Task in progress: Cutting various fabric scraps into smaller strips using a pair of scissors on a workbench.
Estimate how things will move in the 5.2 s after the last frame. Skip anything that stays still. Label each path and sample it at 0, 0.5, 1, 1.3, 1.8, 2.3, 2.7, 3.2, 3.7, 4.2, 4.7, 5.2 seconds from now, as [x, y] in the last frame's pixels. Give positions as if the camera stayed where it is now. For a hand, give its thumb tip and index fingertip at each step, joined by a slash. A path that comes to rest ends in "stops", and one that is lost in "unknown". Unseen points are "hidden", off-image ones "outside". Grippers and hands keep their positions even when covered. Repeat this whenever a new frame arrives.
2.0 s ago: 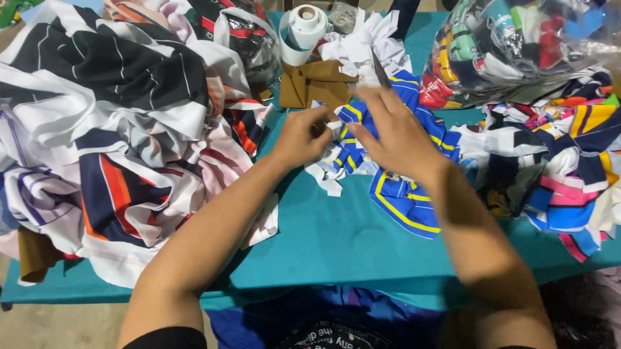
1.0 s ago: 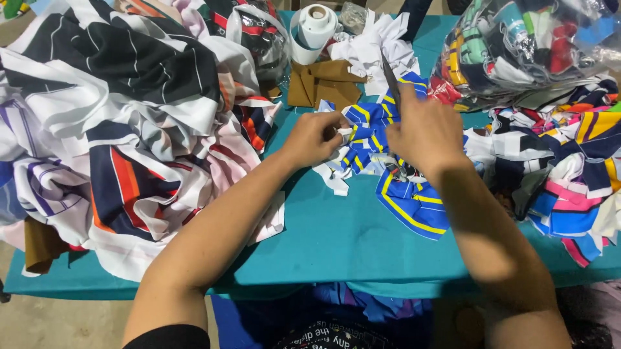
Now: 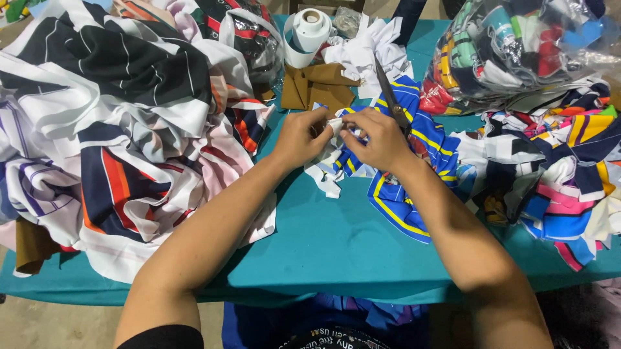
white fabric strip: [335, 131] [339, 135] [341, 135] [341, 135] [342, 132] [340, 134] [334, 133] [330, 121] [347, 122] [344, 127] [349, 131] [343, 123]
left hand: [331, 126]/[332, 126] [339, 131]/[344, 130] [338, 134]/[344, 123] [337, 132]/[344, 123] [331, 127]/[347, 119] [342, 125]/[346, 121] [336, 114]/[339, 115] [308, 90]/[313, 97] [351, 136]/[354, 134] [335, 117]/[336, 114] [343, 123]/[347, 117] [347, 127]/[349, 126]
right hand: [342, 130]/[342, 121] [342, 137]/[338, 127] [345, 131]/[343, 127] [346, 133]/[346, 130] [350, 127]/[346, 124] [337, 143]/[330, 125] [333, 145]/[336, 118] [337, 141]/[334, 140] [348, 118]/[342, 123] [342, 123]/[339, 122] [350, 119]/[345, 113] [347, 125]/[343, 115]

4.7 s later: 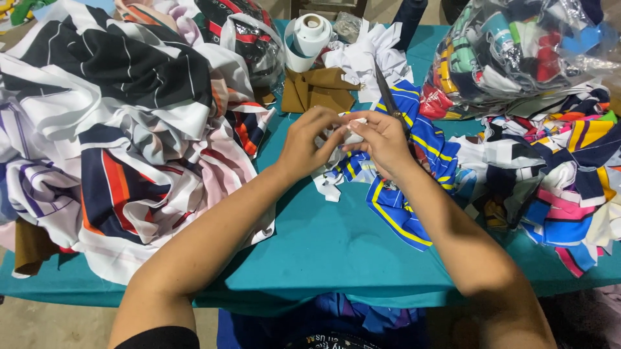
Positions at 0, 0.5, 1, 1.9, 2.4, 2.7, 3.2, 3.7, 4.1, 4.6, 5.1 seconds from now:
white fabric strip: [348, 135] [342, 127] [342, 131] [339, 135] [343, 133] [337, 134] [339, 133] [335, 136] [339, 133] [335, 147] [339, 147]
left hand: [343, 127]/[347, 121] [346, 131]/[349, 130] [343, 125]/[349, 121] [336, 130]/[345, 124] [334, 126]/[331, 113] [338, 118]/[345, 121] [333, 127]/[341, 121] [333, 119]/[342, 109] [337, 125]/[346, 105] [335, 118]/[342, 111] [335, 134]/[341, 91]
right hand: [350, 123]/[345, 116] [346, 129]/[343, 119] [351, 130]/[351, 119] [345, 128]/[339, 120] [345, 129]/[344, 116] [345, 130]/[344, 123] [343, 131]/[345, 122] [346, 131]/[340, 123] [348, 129]/[346, 115] [336, 136]/[331, 135] [340, 124]/[340, 111]

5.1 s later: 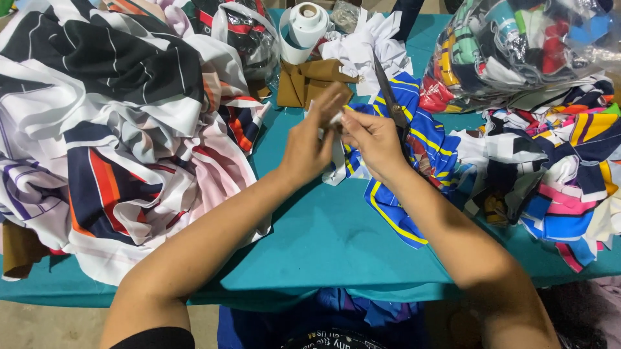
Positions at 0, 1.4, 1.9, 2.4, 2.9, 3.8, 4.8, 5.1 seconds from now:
white fabric strip: [337, 141] [354, 71] stops
blue fabric with yellow stripes: [409, 149] [409, 149] [387, 166] [389, 163] [388, 161] [389, 152] [367, 161] [359, 168]
large black scissors: [396, 111] [396, 111] [400, 116] [400, 113] [400, 111] [431, 90] [423, 107] [442, 124]
left hand: [333, 127]/[339, 82] [340, 113]/[330, 117] [349, 136]/[345, 135] [349, 135]/[344, 137] [347, 134]/[342, 139] [345, 139]/[362, 125] [339, 136]/[335, 126] [327, 108]/[320, 101]
right hand: [339, 116]/[338, 103] [361, 132]/[363, 117] [387, 121]/[397, 104] [388, 123]/[403, 99] [392, 123]/[399, 101] [429, 102]/[428, 82] [392, 122]/[392, 100] [350, 149]/[346, 125]

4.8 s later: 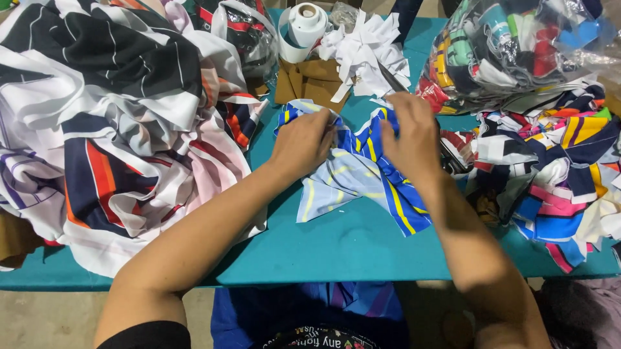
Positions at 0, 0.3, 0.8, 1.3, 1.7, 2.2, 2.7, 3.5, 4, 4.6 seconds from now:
blue fabric with yellow stripes: [361, 160] [353, 166] [353, 162] [365, 148] [357, 145] [356, 147] [350, 139] [364, 148] [358, 153] [368, 146]
large black scissors: [412, 105] [428, 119] stops
left hand: [333, 135]/[330, 125] [322, 106]/[315, 100] [309, 99]/[307, 92] [346, 152]/[347, 140] [326, 131]/[336, 123] [293, 108]/[301, 112] [311, 97]/[300, 83] [320, 117]/[314, 97] [322, 126]/[318, 111] [351, 148]/[345, 141]
right hand: [386, 122]/[385, 100] [344, 147]/[341, 123] [357, 140]/[348, 134] [383, 116]/[396, 90] [362, 143]/[358, 133] [376, 131]/[362, 122] [343, 169]/[336, 168] [413, 104]/[426, 82] [383, 116]/[405, 86] [402, 106]/[427, 72]

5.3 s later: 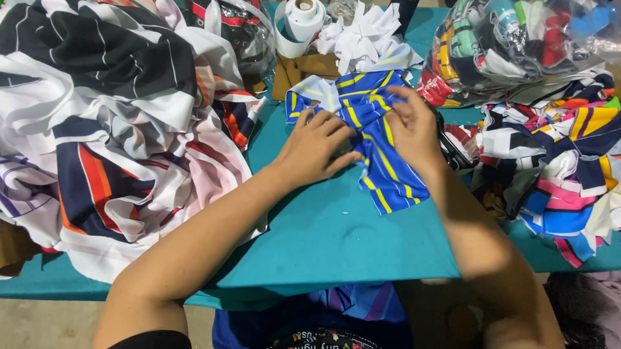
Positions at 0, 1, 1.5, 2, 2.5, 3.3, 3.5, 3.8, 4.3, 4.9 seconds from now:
blue fabric with yellow stripes: [367, 126] [357, 122] [360, 121] [360, 115] [357, 111] [355, 118] [356, 121] [356, 126] [351, 153] [347, 140]
left hand: [359, 154]/[353, 137] [318, 125]/[328, 117] [343, 168]/[354, 124] [329, 160]/[350, 132] [336, 141]/[339, 129] [346, 170]/[341, 122] [346, 146]/[327, 143] [350, 182]/[338, 162] [349, 143]/[344, 146] [348, 171]/[347, 137]
right hand: [388, 115]/[384, 90] [374, 128]/[378, 125] [386, 118]/[387, 102] [398, 120]/[394, 115] [381, 128]/[377, 125] [384, 129]/[373, 127] [385, 127]/[372, 119] [378, 138]/[370, 131] [362, 146]/[354, 135] [388, 153]/[386, 131]

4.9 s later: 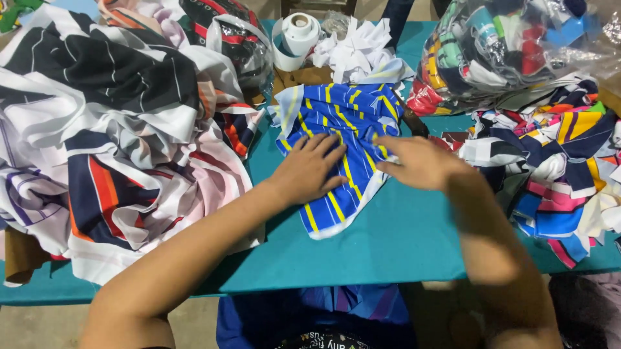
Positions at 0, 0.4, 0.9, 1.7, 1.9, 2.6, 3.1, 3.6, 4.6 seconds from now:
large black scissors: [414, 122] [414, 122] [414, 122] [414, 122] [416, 131] [432, 175] [351, 179] [355, 151] [397, 117]
left hand: [346, 179]/[345, 147] [339, 184]/[342, 144] [338, 182]/[341, 146] [338, 179]/[340, 149] [337, 179]/[340, 148] [337, 181]/[340, 146] [345, 180]/[344, 125] [339, 171]/[334, 120] [339, 181]/[343, 171]
right hand: [383, 162]/[382, 141] [380, 186]/[393, 160] [456, 152]/[450, 128] [445, 161]/[439, 153] [431, 166]/[435, 147] [460, 218]/[453, 174] [390, 237]/[372, 180] [382, 201]/[384, 163] [386, 146]/[404, 126]

